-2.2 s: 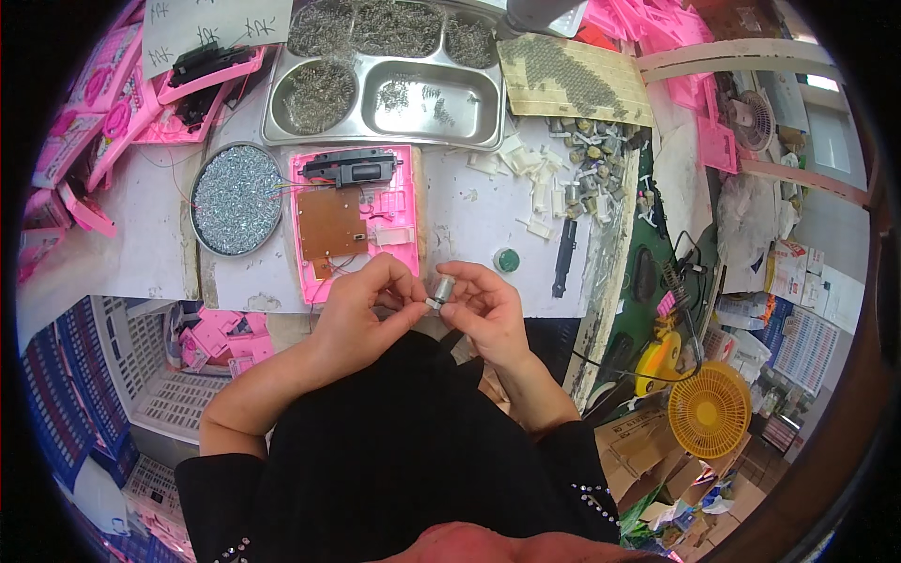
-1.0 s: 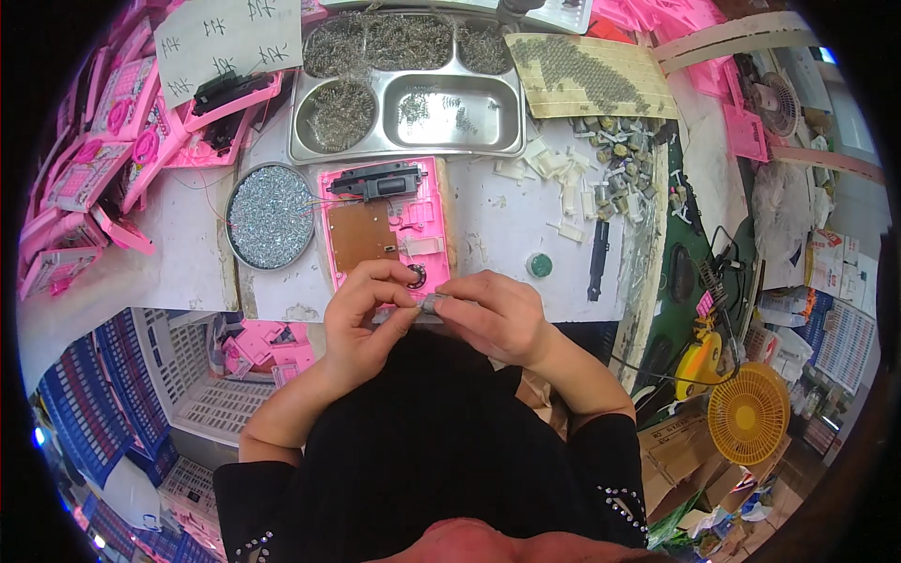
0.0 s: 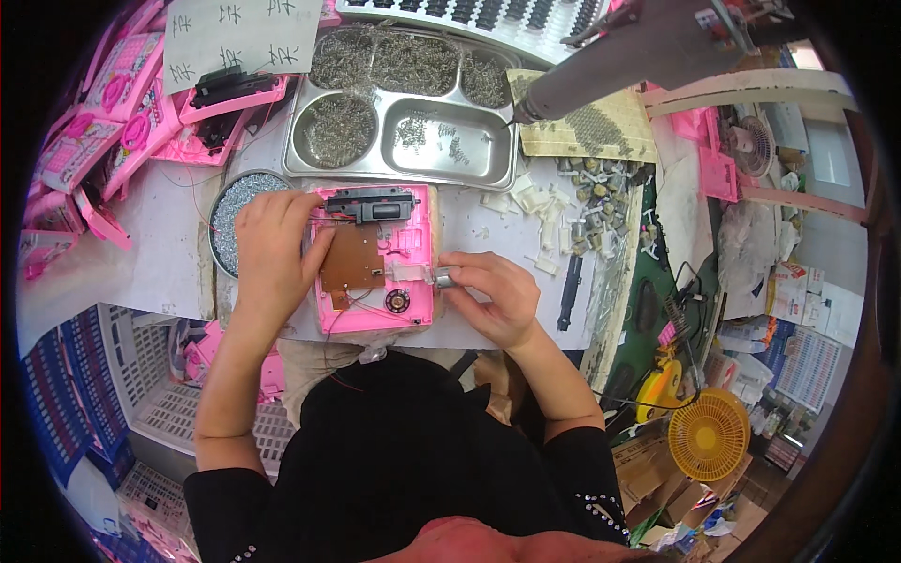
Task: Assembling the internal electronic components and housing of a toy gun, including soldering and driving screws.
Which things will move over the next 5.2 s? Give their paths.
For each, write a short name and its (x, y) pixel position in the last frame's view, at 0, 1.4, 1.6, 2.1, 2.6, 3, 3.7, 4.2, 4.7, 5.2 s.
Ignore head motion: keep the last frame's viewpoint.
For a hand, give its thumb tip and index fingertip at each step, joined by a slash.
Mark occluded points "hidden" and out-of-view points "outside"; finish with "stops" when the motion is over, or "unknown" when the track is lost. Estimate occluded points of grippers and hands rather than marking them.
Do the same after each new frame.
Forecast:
small silver motor: (443, 277) (417, 236) stops
black soldering iron: (679, 338) (679, 338) (679, 338) (679, 338) (679, 338) (679, 338) (679, 338) (679, 338) (690, 408) (510, 309)
left hand: (326, 226)/(318, 204) (345, 224)/(336, 220) (351, 251)/(344, 240) (345, 262)/(334, 255) (342, 259)/(333, 251) (339, 249)/(331, 242) (389, 234)/(398, 222) (379, 240)/(384, 233) (394, 243)/(390, 235) (398, 243)/(395, 233)
right hand: (447, 287)/(454, 271) (425, 250)/(427, 224) (422, 250)/(417, 223) (376, 250)/(366, 241) (360, 254)/(345, 238) (422, 225)/(419, 216) (410, 234)/(415, 226) (640, 327)/(643, 327) (698, 400)/(694, 400) (470, 310)/(493, 293)

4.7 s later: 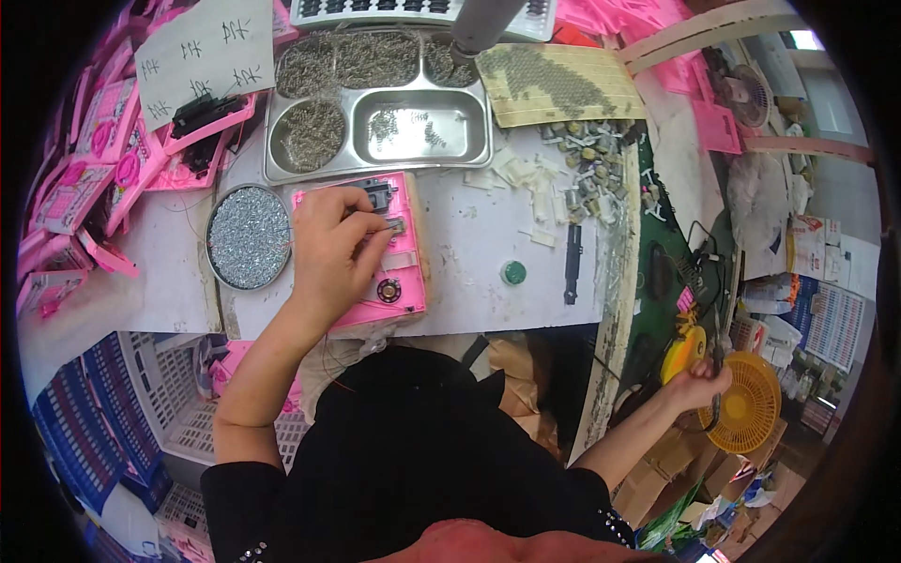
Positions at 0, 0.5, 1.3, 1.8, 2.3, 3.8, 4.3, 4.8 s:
black soldering iron: (717, 377) (500, 288) (484, 284) (497, 283) (497, 289) (508, 291) (510, 281) (492, 276)
left hand: (383, 233)/(376, 226) (388, 233)/(382, 224) (387, 232)/(384, 223) (388, 234)/(387, 222) (387, 242)/(392, 232) (385, 243)/(393, 231) (311, 238)/(308, 215) (309, 242)/(303, 237)
right hand: (725, 368)/(721, 368) (468, 292)/(488, 272) (454, 283)/(471, 267) (466, 281)/(485, 265) (465, 288)/(484, 271) (484, 288)/(499, 272) (488, 280)/(505, 265) (468, 272)/(485, 254)

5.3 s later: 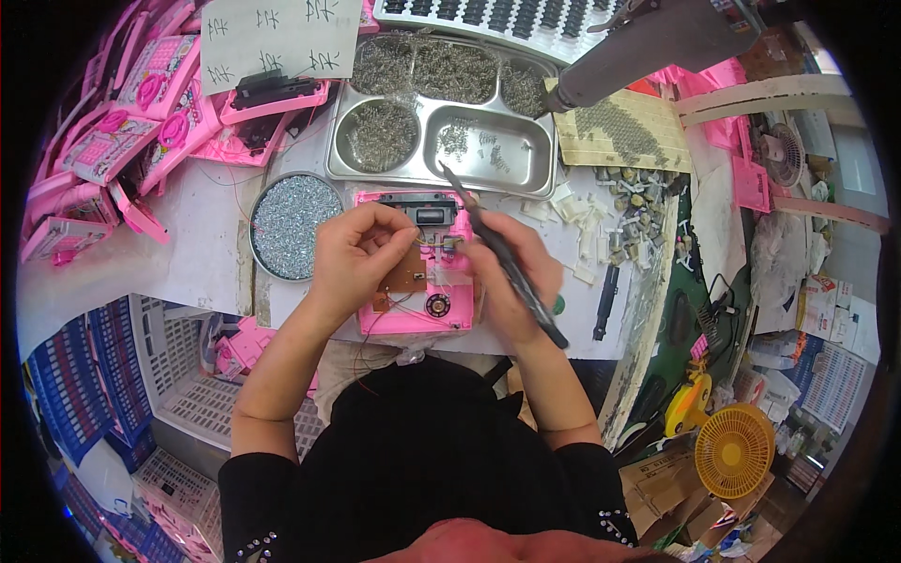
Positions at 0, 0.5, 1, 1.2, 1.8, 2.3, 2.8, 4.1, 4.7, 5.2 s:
black soldering iron: (504, 256) (473, 237) (473, 236) (472, 238) (525, 295) (503, 297) (500, 304) (505, 292) (501, 289) (526, 302)
left hand: (406, 235)/(404, 230) (388, 225)/(396, 209) (412, 235)/(416, 223) (414, 241)/(412, 235) (415, 244)/(402, 243) (413, 238)/(400, 243) stops
right hand: (462, 255)/(483, 211) (433, 231)/(442, 188) (434, 229)/(446, 186) (433, 233)/(444, 190) (495, 292)/(508, 262) (478, 292)/(480, 271) (476, 294)/(473, 280) (482, 283)/(475, 270) (476, 284)/(471, 264) (503, 296)/(504, 276)

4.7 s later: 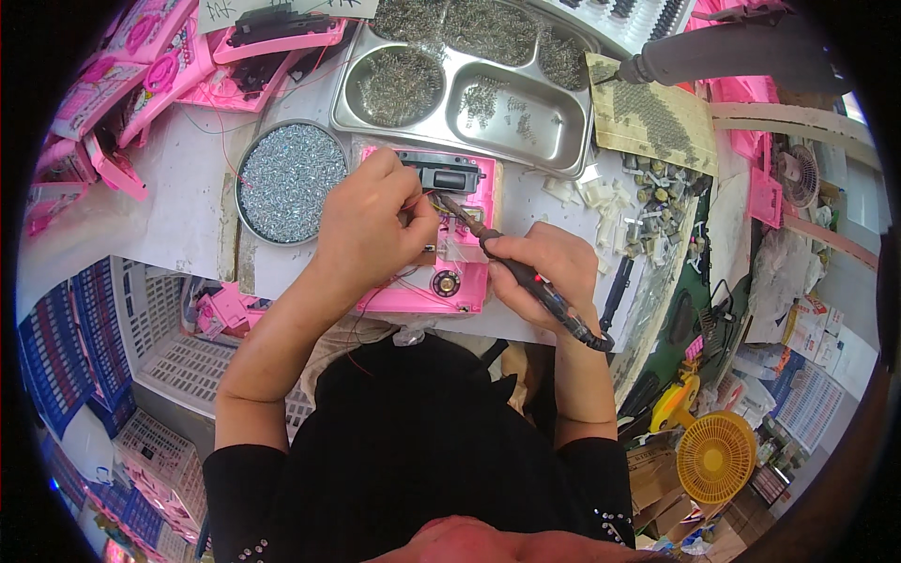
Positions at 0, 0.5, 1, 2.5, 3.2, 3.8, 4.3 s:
black soldering iron: (521, 273) (547, 290) (572, 296) (518, 267) (464, 275) (521, 288) (462, 280)
left hand: (420, 202)/(408, 203) (422, 201)/(407, 206) (416, 207)/(404, 197) (435, 248)/(442, 239) (431, 251)/(431, 241) (434, 259)/(431, 251) (427, 262)/(429, 253)
right hand: (492, 264)/(492, 243) (520, 280)/(527, 259) (547, 291)/(560, 270) (479, 271)/(509, 232) (448, 286)/(460, 256) (482, 293)/(514, 265) (439, 284)/(462, 257)

